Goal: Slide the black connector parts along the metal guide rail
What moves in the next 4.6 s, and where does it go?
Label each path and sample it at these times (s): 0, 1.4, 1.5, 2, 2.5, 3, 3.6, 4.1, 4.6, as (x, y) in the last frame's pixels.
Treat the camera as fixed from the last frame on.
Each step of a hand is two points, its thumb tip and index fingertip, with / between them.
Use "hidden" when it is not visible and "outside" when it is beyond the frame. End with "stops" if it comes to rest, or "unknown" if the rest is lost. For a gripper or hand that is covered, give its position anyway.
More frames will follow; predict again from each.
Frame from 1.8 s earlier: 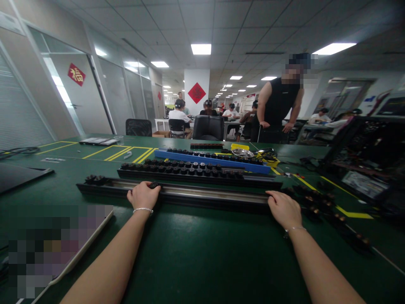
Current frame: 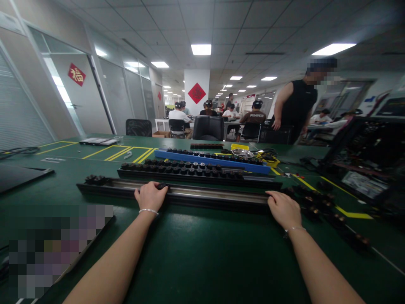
black connector part: (161, 186) (165, 186) (166, 186) (167, 186) (170, 187) (173, 187) (175, 187) (179, 188) (185, 189)
left hand: (166, 186)/(160, 186) (172, 187)/(165, 188) (172, 187)/(165, 188) (173, 187)/(167, 187) (176, 187)/(170, 188) (177, 188)/(172, 188) (177, 188)/(173, 187) (179, 190)/(177, 188) (182, 191)/(181, 190)

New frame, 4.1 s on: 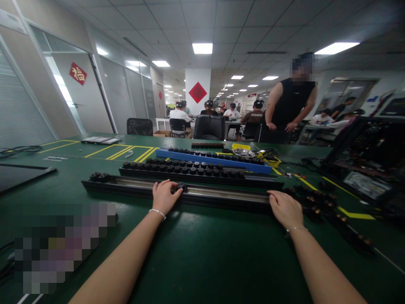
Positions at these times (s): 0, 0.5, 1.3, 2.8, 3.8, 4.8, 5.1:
black connector part: (181, 187) (186, 188) (192, 190) (198, 190) (202, 191) stops
left hand: (181, 189)/(178, 187) (184, 191)/(183, 190) (189, 195)/(188, 190) (192, 198)/(193, 190) (193, 202)/(197, 190) stops
right hand: (273, 196)/(268, 193) (273, 196)/(268, 194) (273, 196)/(268, 193) (273, 196)/(268, 193) (214, 205)/(208, 196) stops

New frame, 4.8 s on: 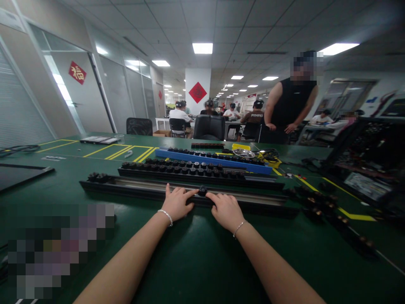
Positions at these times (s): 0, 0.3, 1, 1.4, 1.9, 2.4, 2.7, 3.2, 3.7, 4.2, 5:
black connector part: (202, 191) (202, 191) (202, 191) (202, 191) (203, 191) (205, 192) (208, 192) (211, 192) (214, 192) (217, 193) (223, 194)
right hand: (215, 206)/(206, 195) (215, 206)/(206, 195) (213, 209)/(205, 196) (211, 208)/(206, 197) (212, 206)/(206, 197) (214, 205)/(208, 197) (213, 203)/(211, 196) (210, 193)/(213, 189) (213, 193)/(214, 190) (217, 193)/(218, 191) (221, 194)/(223, 192)

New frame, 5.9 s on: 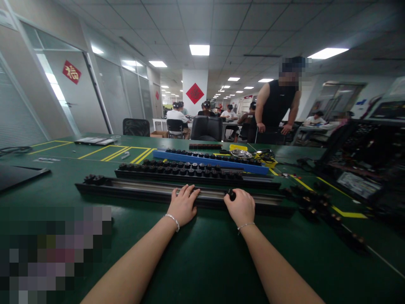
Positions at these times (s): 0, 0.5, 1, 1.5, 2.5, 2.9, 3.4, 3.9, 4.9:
black connector part: (232, 194) (236, 195) (238, 195) (240, 195) (245, 196) (249, 197) (254, 197) (263, 198) (280, 199)
right hand: (229, 195)/(231, 194) (233, 195)/(235, 195) (235, 195)/(237, 195) (237, 195)/(239, 194) (241, 196)/(243, 195) (246, 197)/(247, 195) (251, 197)/(253, 195) (259, 198)/(262, 196) (273, 198)/(278, 196)

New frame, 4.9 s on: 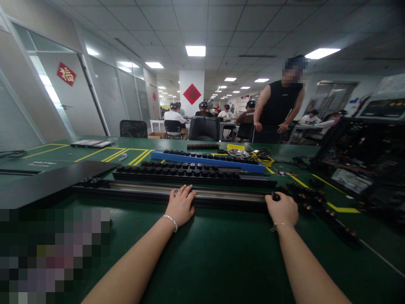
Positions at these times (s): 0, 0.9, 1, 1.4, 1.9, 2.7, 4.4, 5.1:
black connector part: (276, 197) (287, 197) (287, 197) (299, 199) (314, 202) hidden hidden hidden
black connector part: (96, 182) (96, 182) (96, 182) (96, 182) (96, 182) (102, 182) (105, 181) (111, 182)
right hand: (269, 196)/(274, 194) (281, 196)/(286, 194) (282, 196)/(287, 194) (295, 199)/(301, 196) (314, 204)/(321, 201) (272, 194)/(266, 192) stops

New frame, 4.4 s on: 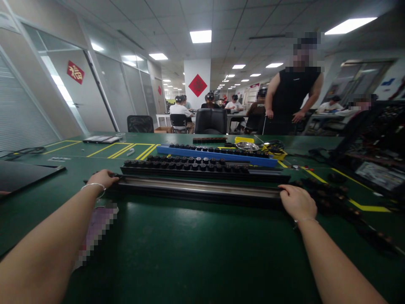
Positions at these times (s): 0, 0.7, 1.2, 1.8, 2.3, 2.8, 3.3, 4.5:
black connector part: (112, 176) (117, 176) (122, 177) (127, 177) (131, 177) (137, 176) (140, 177) (148, 178)
left hand: (118, 178)/(113, 177) (125, 178)/(117, 174) (129, 179)/(122, 175) (133, 180)/(128, 178) (139, 179)/(131, 173) (139, 178)/(134, 174) (143, 177)/(136, 174) (155, 178)/(146, 173)

